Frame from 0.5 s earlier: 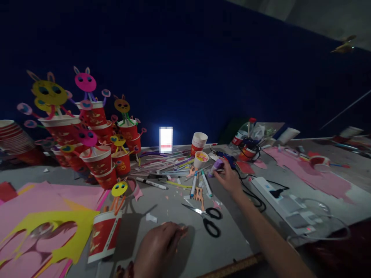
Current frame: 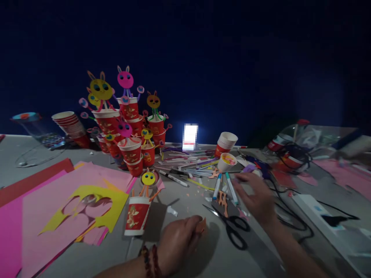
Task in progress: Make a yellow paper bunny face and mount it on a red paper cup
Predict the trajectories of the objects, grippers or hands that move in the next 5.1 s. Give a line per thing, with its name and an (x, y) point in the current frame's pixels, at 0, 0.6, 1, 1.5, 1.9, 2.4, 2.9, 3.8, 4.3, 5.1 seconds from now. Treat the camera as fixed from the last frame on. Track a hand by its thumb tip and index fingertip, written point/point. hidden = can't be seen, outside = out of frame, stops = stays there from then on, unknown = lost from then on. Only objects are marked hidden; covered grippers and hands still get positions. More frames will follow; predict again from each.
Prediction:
orange paper cutout scrap: (201, 226) (201, 229) (188, 204) (182, 194) stops
small pink paper strip: (159, 184) (170, 182) (178, 180) (196, 207) (194, 220) (196, 214) (192, 211) (198, 211) (196, 212) (192, 209)
left hand: (195, 233)/(202, 222) (196, 236)/(198, 231) (184, 214)/(189, 195) (192, 208)/(189, 214) (193, 213)/(194, 220) (191, 207)/(189, 209) (192, 207)/(190, 213) (197, 211)/(191, 220) (198, 215)/(193, 221) (193, 210)/(188, 214)
right hand: (234, 183)/(234, 177) (164, 185)/(162, 187) (189, 174)/(189, 178) (206, 204)/(205, 209) (195, 213)/(199, 214) (198, 210)/(200, 211) (194, 215)/(200, 217) (200, 206)/(202, 211) (198, 208)/(200, 214) (243, 237)/(242, 233)

